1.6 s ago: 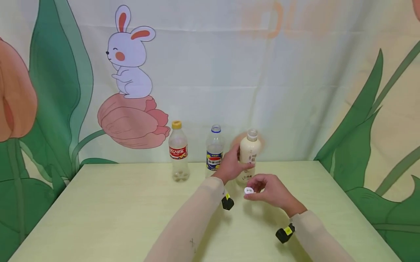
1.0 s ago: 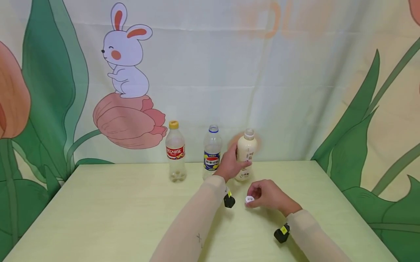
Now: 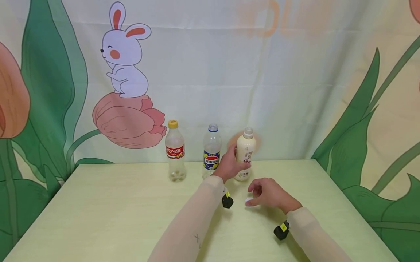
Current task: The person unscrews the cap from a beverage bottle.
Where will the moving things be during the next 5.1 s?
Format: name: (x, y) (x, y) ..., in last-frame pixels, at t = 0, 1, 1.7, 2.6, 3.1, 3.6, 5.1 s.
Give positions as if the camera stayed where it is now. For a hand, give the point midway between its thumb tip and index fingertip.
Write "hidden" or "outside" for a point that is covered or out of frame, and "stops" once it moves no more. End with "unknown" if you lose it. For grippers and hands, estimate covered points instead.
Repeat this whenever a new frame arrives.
left hand: (236, 151) (227, 167) (202, 172) (171, 158) (172, 149) (174, 147) (176, 152)
right hand: (239, 191) (236, 171) (217, 173) (191, 157) (179, 132) (174, 122) (167, 127)

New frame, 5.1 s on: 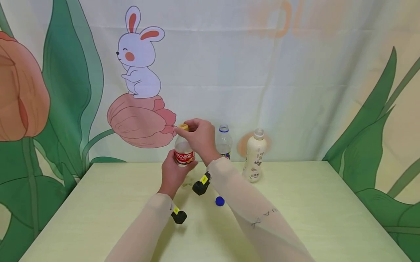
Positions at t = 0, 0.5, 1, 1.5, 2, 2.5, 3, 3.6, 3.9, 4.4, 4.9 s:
clear cola bottle with red label: (184, 157) (195, 168) (213, 184) (226, 194) (227, 196) (227, 192) (226, 194) (226, 193) (225, 190) stops
yellow bottle cap: (184, 127) (194, 134) (215, 145) (229, 153) (232, 156) (231, 153) (230, 154) (229, 155) (229, 151) stops
left hand: (186, 152) (197, 162) (214, 176) (224, 187) (225, 187) (226, 185) (226, 187) (225, 186) (224, 183) stops
right hand: (178, 127) (186, 134) (205, 145) (216, 153) (219, 155) (219, 153) (217, 154) (218, 153) stops

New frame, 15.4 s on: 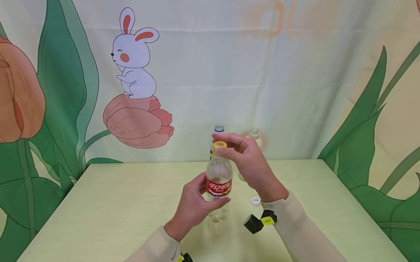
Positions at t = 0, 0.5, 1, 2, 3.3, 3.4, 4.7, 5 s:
clear cola bottle with red label: (219, 186) (220, 187) (219, 186) (218, 185) (216, 186) (215, 186) (183, 154) (182, 153)
yellow bottle cap: (220, 146) (222, 147) (219, 146) (218, 145) (217, 145) (216, 145) (188, 179) (183, 189)
left hand: (219, 179) (220, 180) (219, 180) (218, 179) (216, 179) (215, 179) (185, 152) (185, 152)
right hand: (209, 142) (211, 146) (209, 143) (210, 144) (208, 144) (208, 144) (184, 174) (180, 184)

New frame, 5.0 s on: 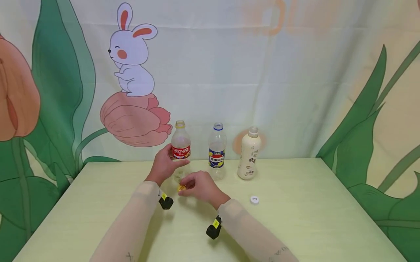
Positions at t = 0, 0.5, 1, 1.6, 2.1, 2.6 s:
yellow bottle cap: (182, 188) (178, 196) stops
right hand: (178, 183) (176, 192) stops

